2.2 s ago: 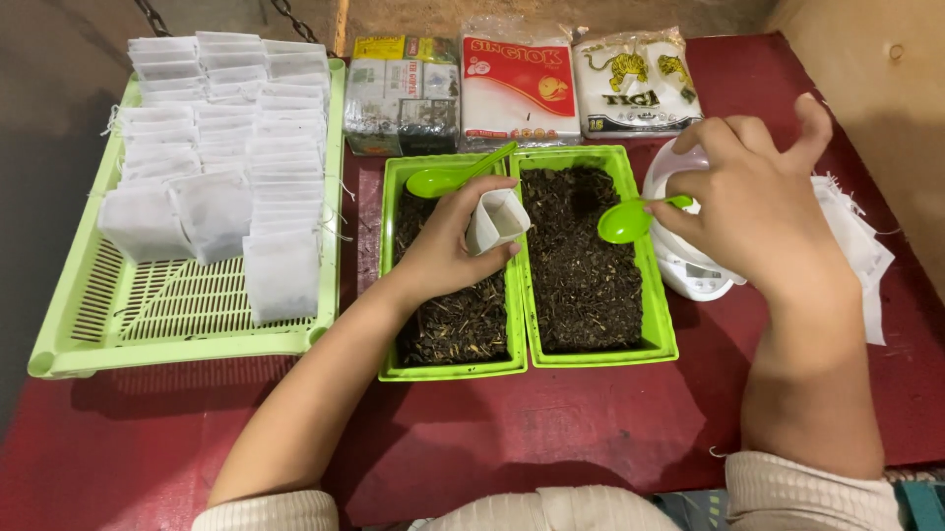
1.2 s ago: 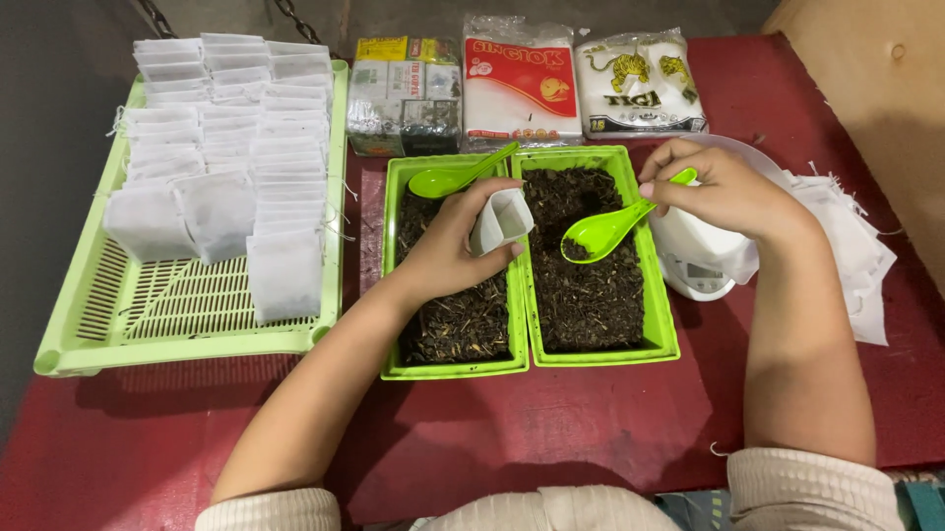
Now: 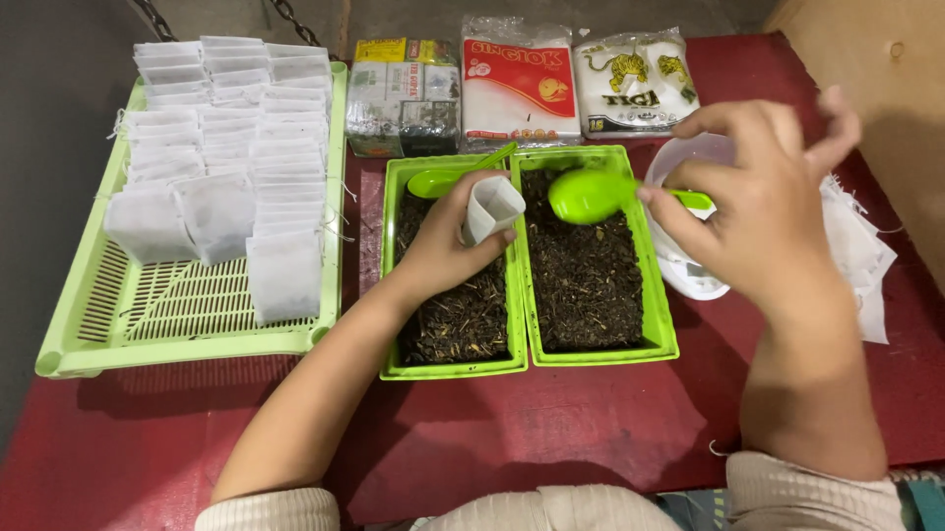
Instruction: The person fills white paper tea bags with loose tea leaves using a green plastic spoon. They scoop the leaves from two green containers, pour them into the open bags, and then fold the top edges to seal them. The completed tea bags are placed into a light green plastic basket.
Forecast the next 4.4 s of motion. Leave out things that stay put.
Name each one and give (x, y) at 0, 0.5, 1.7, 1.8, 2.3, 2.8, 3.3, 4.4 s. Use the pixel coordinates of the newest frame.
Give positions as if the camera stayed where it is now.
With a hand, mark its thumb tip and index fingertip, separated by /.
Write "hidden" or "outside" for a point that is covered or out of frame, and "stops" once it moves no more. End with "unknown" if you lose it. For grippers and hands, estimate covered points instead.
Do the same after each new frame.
green plastic spoon: (623, 192) (599, 254) (575, 193) (565, 198) (608, 245) (607, 194) (611, 237) (628, 224)
white paper tea bag: (492, 211) (498, 216) (502, 230) (502, 231) (493, 211) (497, 215) stops
left hand: (512, 233)/(507, 181) (516, 238)/(518, 189) (524, 247)/(521, 194) (523, 247)/(521, 191) (513, 233)/(510, 182) (518, 235)/(517, 186) stops
right hand: (638, 189)/(666, 199) (609, 254)/(624, 248) (607, 193)/(620, 199) (581, 221)/(609, 206) (619, 228)/(630, 228) (623, 181)/(638, 185) (620, 223)/(631, 223) (638, 210)/(653, 207)

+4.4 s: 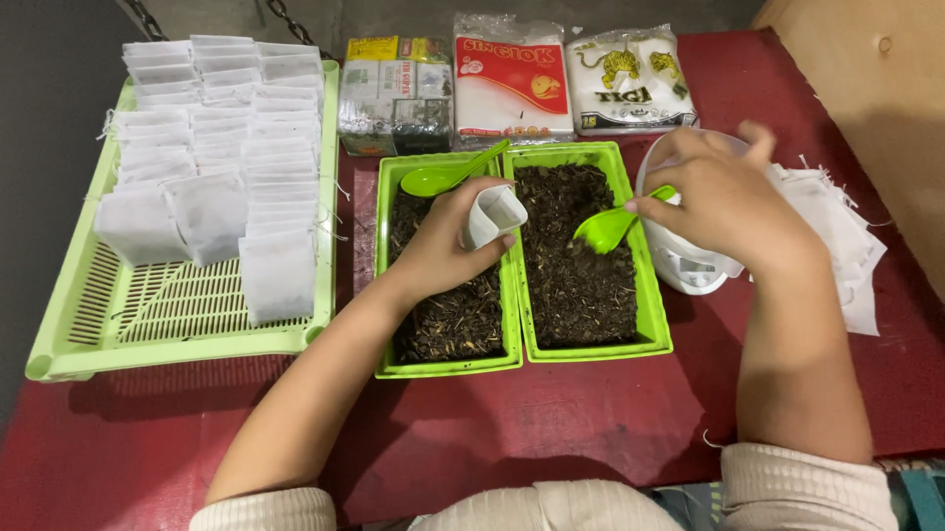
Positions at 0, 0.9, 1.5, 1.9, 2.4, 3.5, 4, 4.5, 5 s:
green plastic spoon: (620, 220) (613, 175) (549, 188) (586, 177) (595, 186) stops
white paper tea bag: (493, 217) (495, 218) (492, 216) (462, 213) (490, 227) (508, 191) (523, 204) (520, 212) (525, 228)
left hand: (512, 238)/(514, 190) (512, 240)/(515, 188) (512, 235)/(504, 178) (454, 175)/(475, 157) (464, 198)/(523, 174) (509, 231)/(499, 211) (511, 231)/(496, 220) (503, 232)/(502, 218) (510, 237)/(508, 227)
right hand: (631, 207)/(645, 203) (646, 148)/(645, 168) (561, 237)/(597, 205) (604, 160)/(621, 175) (529, 238)/(550, 208) (525, 242)/(517, 219) (524, 233)/(518, 216) (527, 238)/(524, 213) (526, 244)/(520, 212)

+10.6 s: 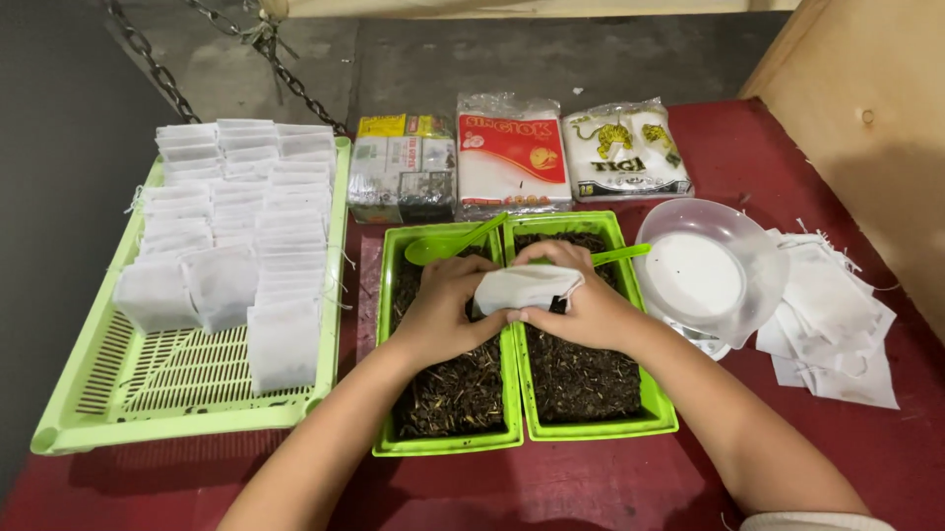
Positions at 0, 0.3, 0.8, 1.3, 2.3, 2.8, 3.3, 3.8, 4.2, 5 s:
white paper tea bag: (524, 289) (525, 313) (523, 311) (524, 283) (526, 325) (528, 283) (527, 297) (531, 292) (528, 289) (532, 308)
right hand: (523, 316)/(519, 264) (523, 325)/(525, 303) (522, 311)/(529, 303) (529, 295)/(520, 261) (527, 315)/(526, 299) (538, 283)/(534, 273) (534, 289)/(536, 290) (526, 304)/(532, 287) (526, 313)/(529, 294) (528, 310)/(529, 295)

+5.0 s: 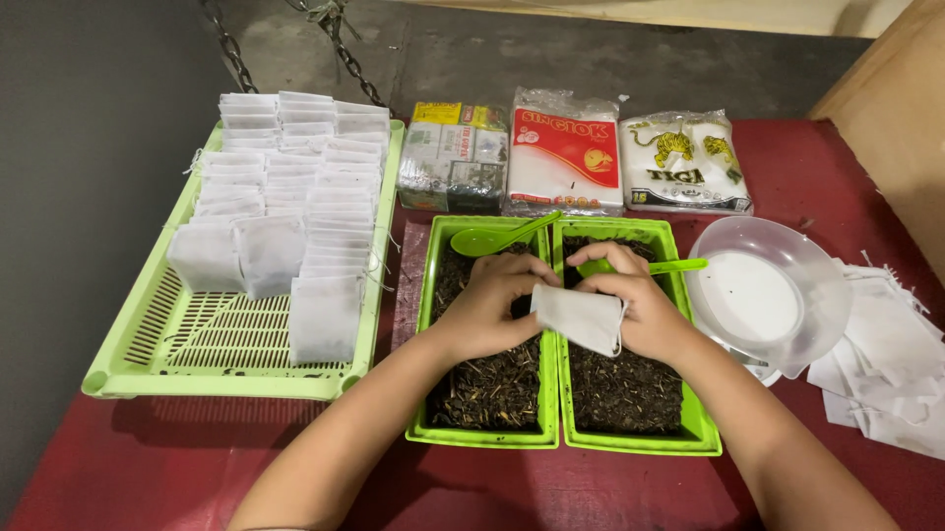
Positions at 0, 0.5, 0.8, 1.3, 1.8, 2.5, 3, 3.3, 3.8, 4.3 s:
white paper tea bag: (577, 317) (572, 317) (562, 300) (557, 296) (577, 276) (586, 282) (591, 295) (594, 299) (582, 291) (574, 267)
left hand: (555, 317)/(556, 308) (550, 329)/(551, 308) (551, 293)/(555, 288) (541, 279)/(539, 282) (564, 306)/(560, 296) (566, 319)/(560, 303) (561, 326)/(555, 314) (563, 331)/(552, 318) (562, 314)/(558, 308) (539, 271)/(522, 286)
right hand: (572, 319)/(574, 304) (575, 316)/(576, 304) (573, 316)/(570, 308) (567, 337)/(561, 316) (567, 314)/(566, 290) (585, 320)/(571, 291) (573, 323)/(571, 266) (578, 326)/(569, 274) (574, 308)/(571, 262) (572, 308)/(565, 302)

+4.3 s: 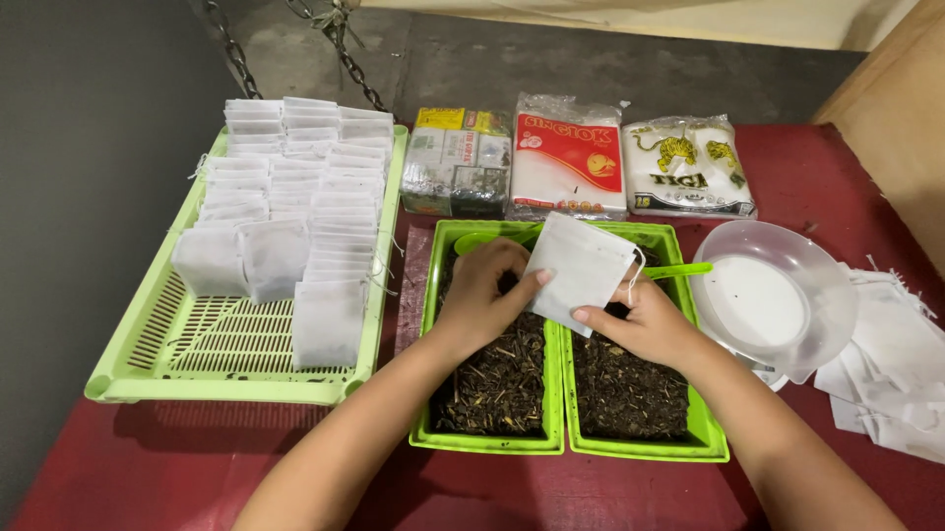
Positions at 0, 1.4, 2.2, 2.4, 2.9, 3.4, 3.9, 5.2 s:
white paper tea bag: (579, 271) (574, 275) (564, 295) (564, 306) (557, 304) (561, 325) (564, 327) (567, 331)
left hand: (544, 276)/(526, 291) (560, 305)/(568, 310) (544, 294)/(544, 300) (547, 313)/(549, 303) (557, 313)/(555, 307) (565, 318)/(558, 310) (563, 326)/(554, 312) (560, 328)/(551, 313)
right hand: (577, 313)/(569, 307) (570, 324)/(579, 247) (579, 311)/(603, 301) (583, 311)/(590, 294) (578, 313)/(594, 312) (578, 316)/(578, 305) (571, 323)/(572, 304) (577, 323)/(579, 315)

